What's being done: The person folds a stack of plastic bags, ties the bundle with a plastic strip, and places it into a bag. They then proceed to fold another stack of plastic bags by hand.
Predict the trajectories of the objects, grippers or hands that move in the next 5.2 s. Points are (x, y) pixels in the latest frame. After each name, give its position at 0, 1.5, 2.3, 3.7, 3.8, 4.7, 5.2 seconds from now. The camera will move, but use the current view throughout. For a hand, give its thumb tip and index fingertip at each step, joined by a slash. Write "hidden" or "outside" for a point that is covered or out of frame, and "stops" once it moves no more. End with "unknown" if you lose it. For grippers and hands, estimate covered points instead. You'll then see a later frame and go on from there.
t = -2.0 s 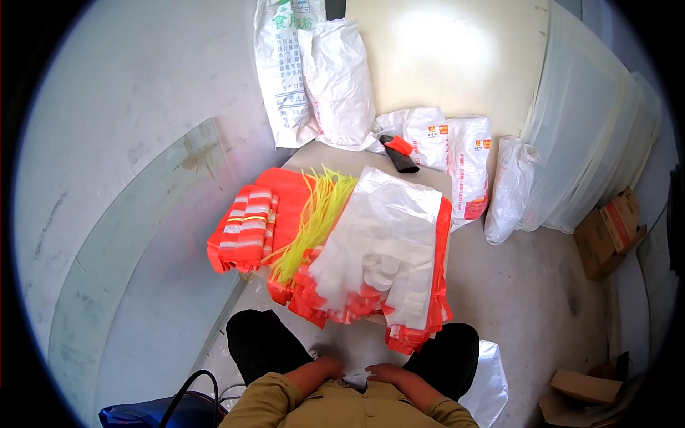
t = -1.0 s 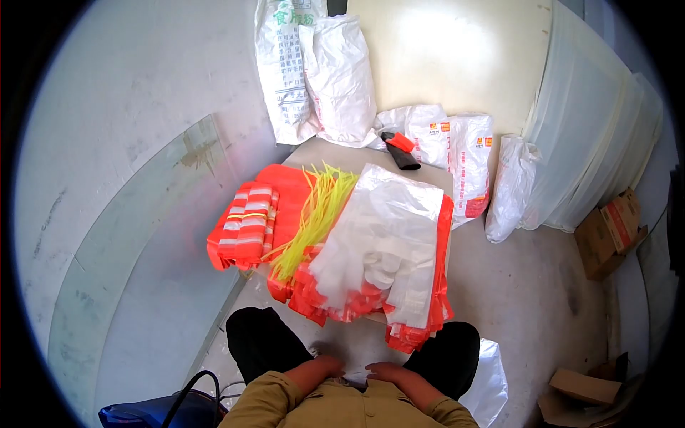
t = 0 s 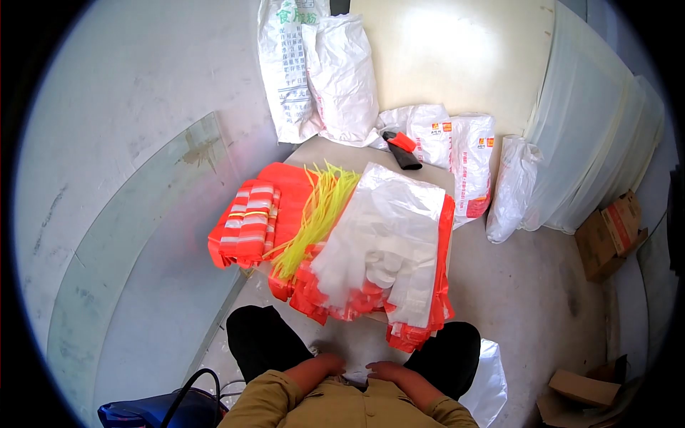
left hand: (344, 375)/(339, 370) (343, 374)/(339, 370) (343, 375)/(338, 370) (342, 381)/(338, 371) (343, 381)/(340, 371) (333, 374)/(331, 369) (416, 384)/(427, 374)

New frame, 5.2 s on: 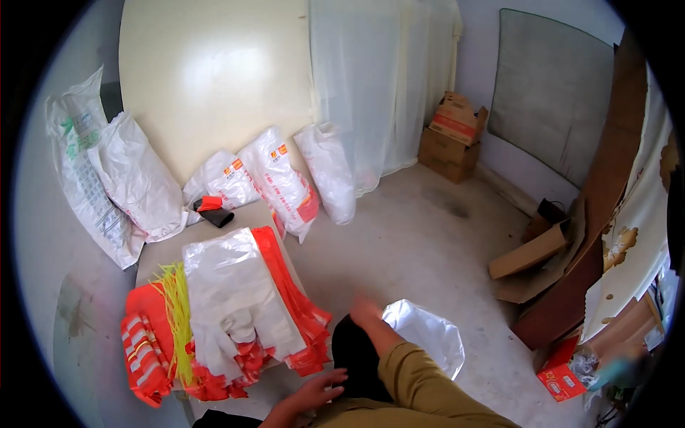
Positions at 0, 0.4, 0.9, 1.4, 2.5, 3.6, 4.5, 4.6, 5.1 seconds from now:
left hand: (342, 391)/(346, 376) (385, 378)/(377, 358) (386, 378)/(385, 362) (378, 376)/(379, 363) (379, 377)/(388, 376) (371, 368)/(374, 359) (373, 371)/(376, 365) (373, 371)/(376, 364) (375, 371)/(375, 352)
right hand: (350, 301)/(356, 296) (341, 309)/(344, 303) (340, 310)/(342, 307) stops

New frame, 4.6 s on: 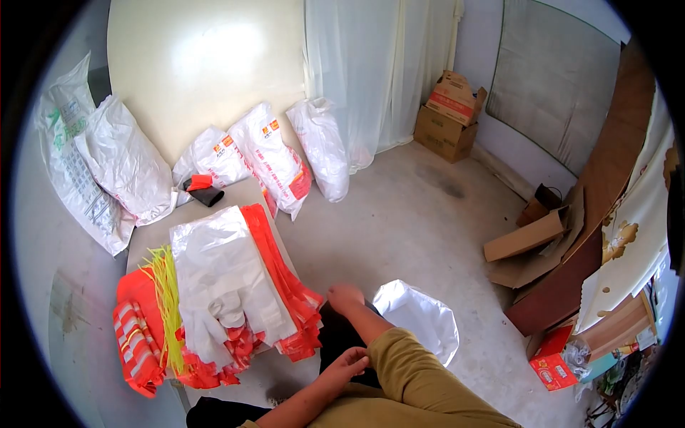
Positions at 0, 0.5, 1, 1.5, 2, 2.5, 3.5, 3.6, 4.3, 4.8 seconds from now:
left hand: (366, 358)/(369, 350) (368, 358)/(369, 337) (293, 327)/(277, 307) (220, 312)/(208, 296) unknown
right hand: (331, 292)/(333, 294) (329, 292)/(332, 291) (328, 293)/(333, 290) (331, 292)/(336, 289) (345, 295)/(352, 289) (345, 289)/(349, 283) (230, 304)/(218, 300) (229, 304)/(218, 299) (232, 282)/(228, 279) (228, 288)/(225, 287)

